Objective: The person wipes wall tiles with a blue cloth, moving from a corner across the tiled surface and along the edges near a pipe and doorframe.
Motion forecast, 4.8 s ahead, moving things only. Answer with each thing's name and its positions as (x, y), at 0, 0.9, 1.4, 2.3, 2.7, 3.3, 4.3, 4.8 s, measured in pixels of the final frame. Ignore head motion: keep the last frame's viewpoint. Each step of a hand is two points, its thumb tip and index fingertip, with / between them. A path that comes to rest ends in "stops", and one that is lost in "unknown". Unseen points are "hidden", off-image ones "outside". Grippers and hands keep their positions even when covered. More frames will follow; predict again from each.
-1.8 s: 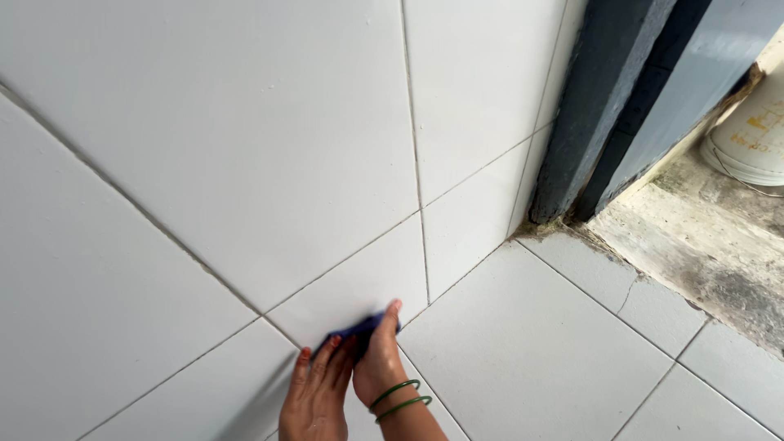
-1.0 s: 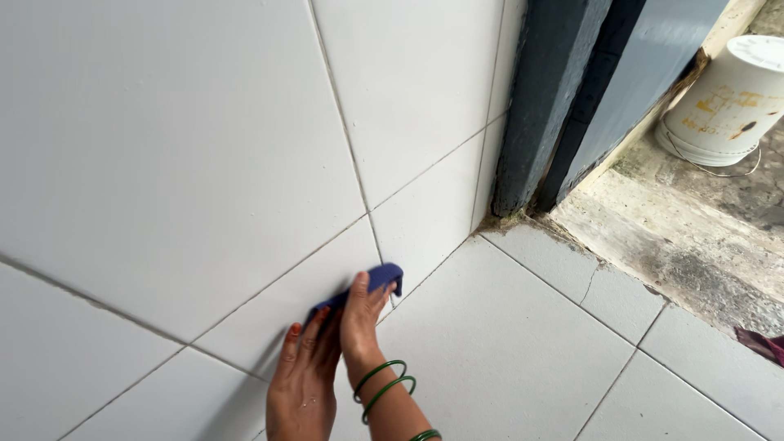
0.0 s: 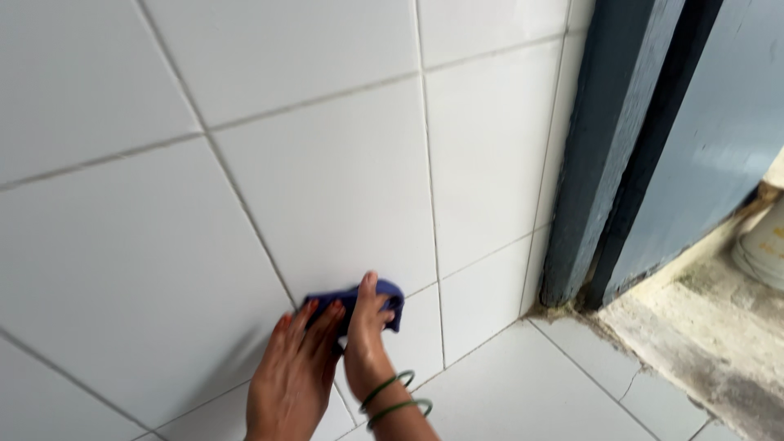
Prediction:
blue cloth: (352, 305) (224, 46) outside outside outside outside outside outside
left hand: (334, 360)/(333, 312) (186, 98)/(162, 21) (159, 28)/outside (225, 67)/outside (236, 74)/outside (235, 63)/outside (368, 53)/outside outside
right hand: (378, 279)/(386, 304) (251, 67)/(278, 20) outside (261, 22)/outside (242, 51)/outside (247, 43)/outside (389, 20)/outside outside

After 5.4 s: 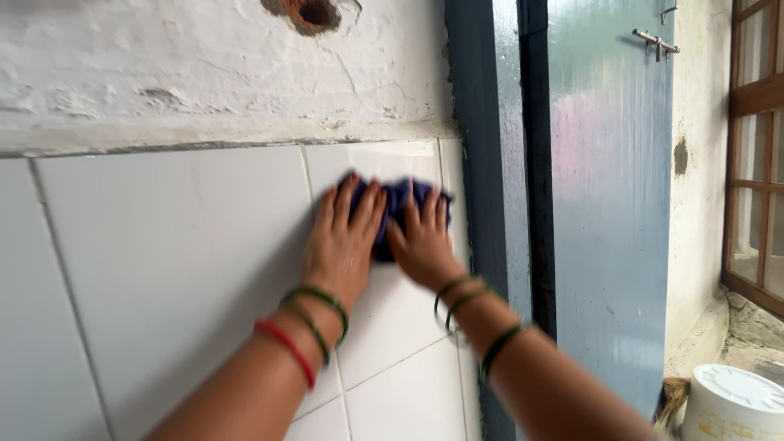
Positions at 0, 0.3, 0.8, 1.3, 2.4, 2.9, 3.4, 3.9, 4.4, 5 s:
blue cloth: (393, 208) (428, 137) (458, 287) (318, 344) (441, 319) (449, 318) (370, 408) (457, 360) (482, 381) (475, 409)
left hand: (366, 246)/(380, 192) (413, 180)/(417, 119) (434, 325)/(455, 275) (282, 400)/(298, 328) (423, 342)/(439, 304) (433, 344)/(447, 307) outside/(377, 388) (440, 384)/(457, 345) (468, 405)/(483, 367) (466, 432)/(479, 392)
right hand: (393, 236)/(387, 220) (424, 159)/(440, 127) (455, 308)/(474, 284) (295, 366)/(351, 323) (435, 341)/(448, 317) (433, 332)/(456, 310) (350, 435)/(382, 402) (439, 384)/(457, 365) (475, 383)/(477, 369) (465, 429)/(479, 422)

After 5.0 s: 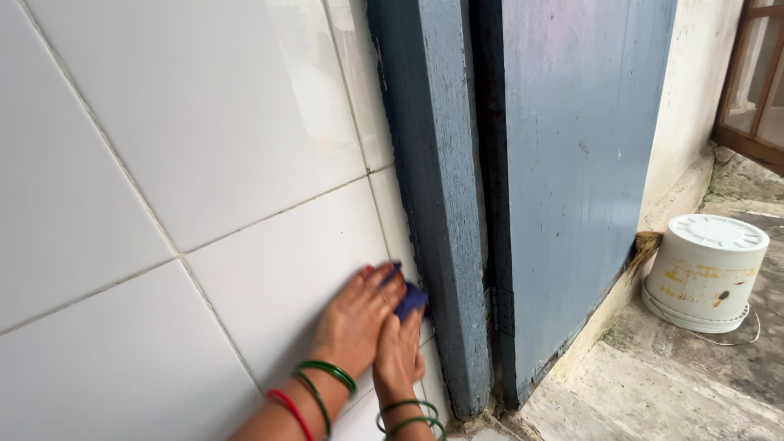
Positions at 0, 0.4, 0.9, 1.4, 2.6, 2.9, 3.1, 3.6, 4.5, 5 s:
blue cloth: (405, 296) (373, 248) (368, 326) (286, 259) (182, 301) (279, 372) (292, 381) (119, 323) (34, 341) outside
left hand: (387, 324)/(404, 282) (343, 267)/(363, 224) (347, 357)/(367, 311) (249, 292)/(273, 244) (163, 353)/(150, 296) (244, 434)/(262, 368) (252, 428)/(275, 368) (88, 396)/(81, 325) (8, 421)/outside outside
right hand: (395, 316)/(417, 304) (356, 268)/(377, 252) (356, 351)/(377, 332) (260, 288)/(296, 262) (176, 334)/(209, 289) (270, 401)/(302, 369) (285, 400)/(312, 381) (97, 371)/(146, 303) (21, 406)/(59, 321) outside

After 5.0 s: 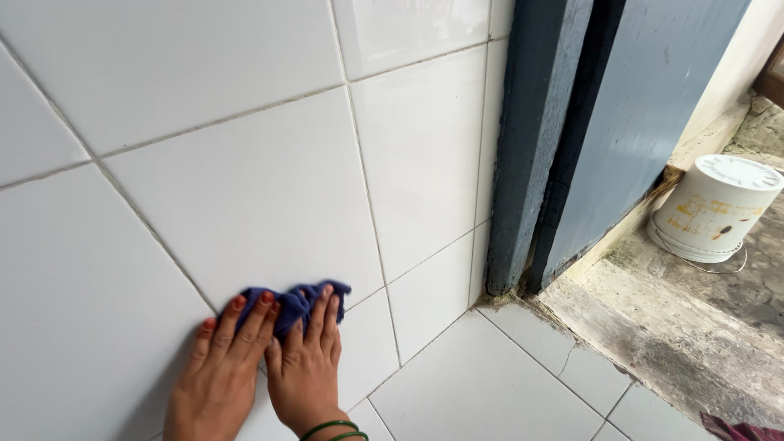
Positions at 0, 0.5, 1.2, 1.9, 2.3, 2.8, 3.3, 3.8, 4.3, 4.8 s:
blue cloth: (288, 307) (130, 167) (248, 324) (46, 273) (199, 350) outside (263, 350) (416, 277) (473, 230) (474, 270)
left hand: (252, 349)/(271, 300) (120, 237)/(102, 183) (222, 378)/(226, 324) (66, 341)/(6, 288) (184, 409)/(176, 352) (21, 352)/outside (261, 426)/(247, 375) (395, 320)/(405, 278) (451, 265)/(471, 232) (450, 314)/(469, 277)
right hand: (269, 338)/(296, 299) (133, 226)/(138, 146) (229, 363)/(253, 313) (56, 331)/(32, 258) (182, 396)/(200, 342) (14, 336)/outside (286, 375)/(251, 357) (422, 287)/(426, 262) (463, 237)/(486, 215) (461, 281)/(485, 261)

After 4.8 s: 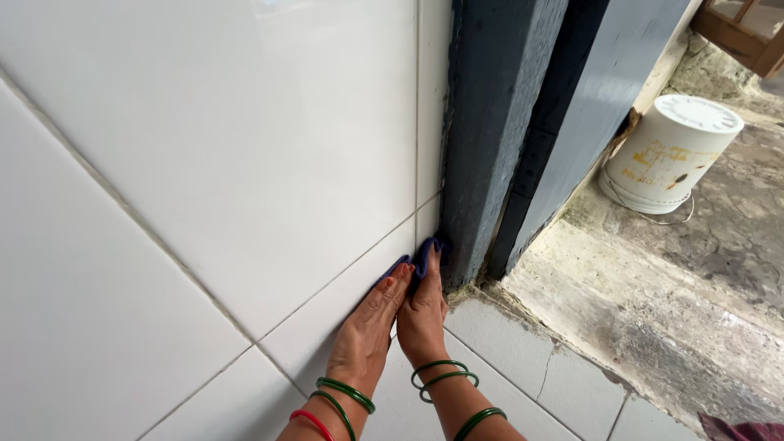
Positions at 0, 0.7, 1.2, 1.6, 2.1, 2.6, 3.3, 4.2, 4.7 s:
blue cloth: (416, 263) (414, 304) (373, 237) (378, 314) (349, 338) (295, 326) (322, 381) (289, 391) (269, 402)
left hand: (386, 331)/(408, 278) (388, 354)/(407, 311) (330, 315)/(353, 258) (341, 379)/(366, 327) (309, 409)/(329, 351) (252, 437)/(260, 379) outside/(307, 388) outside/(275, 402) outside/(267, 394)
right hand: (400, 279)/(432, 246) (415, 297)/(428, 288) (369, 271)/(392, 213) (369, 328)/(402, 289) (345, 356)/(378, 315) (248, 359)/(322, 304) (352, 336)/(355, 354) (301, 356)/(330, 368) (302, 352)/(310, 380)

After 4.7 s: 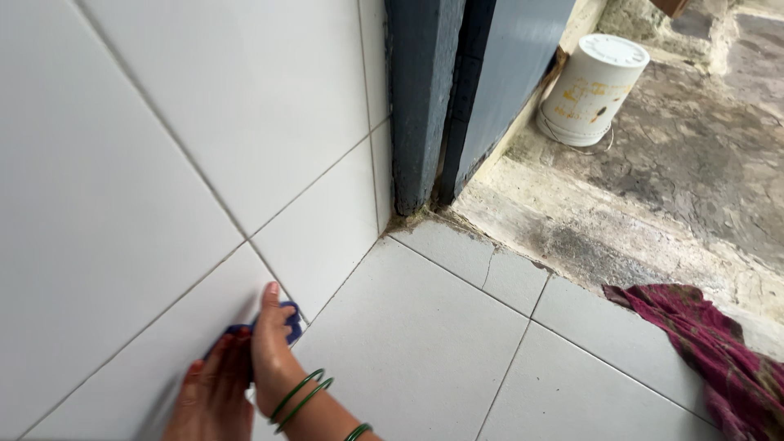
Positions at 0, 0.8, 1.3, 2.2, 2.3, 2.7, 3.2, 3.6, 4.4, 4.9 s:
blue cloth: (251, 336) (244, 367) (240, 321) (204, 341) (224, 325) (325, 278) (228, 423) (291, 349) (316, 58) outside
left hand: (242, 381)/(249, 332) (229, 431)/(237, 377) (217, 392)/(215, 334) (202, 420)/(172, 381) (231, 386)/(212, 337) (304, 331)/(313, 287) (237, 438)/(241, 391) (266, 386)/(275, 342) (296, 199)/(303, 131) outside
right hand: (276, 282)/(287, 316) (265, 322)/(281, 358) (273, 274)/(261, 305) (163, 346)/(226, 317) (229, 302)/(269, 295) (339, 252)/(322, 278) (247, 382)/(267, 386) (337, 285)/(310, 320) (275, 48)/(307, 9) outside

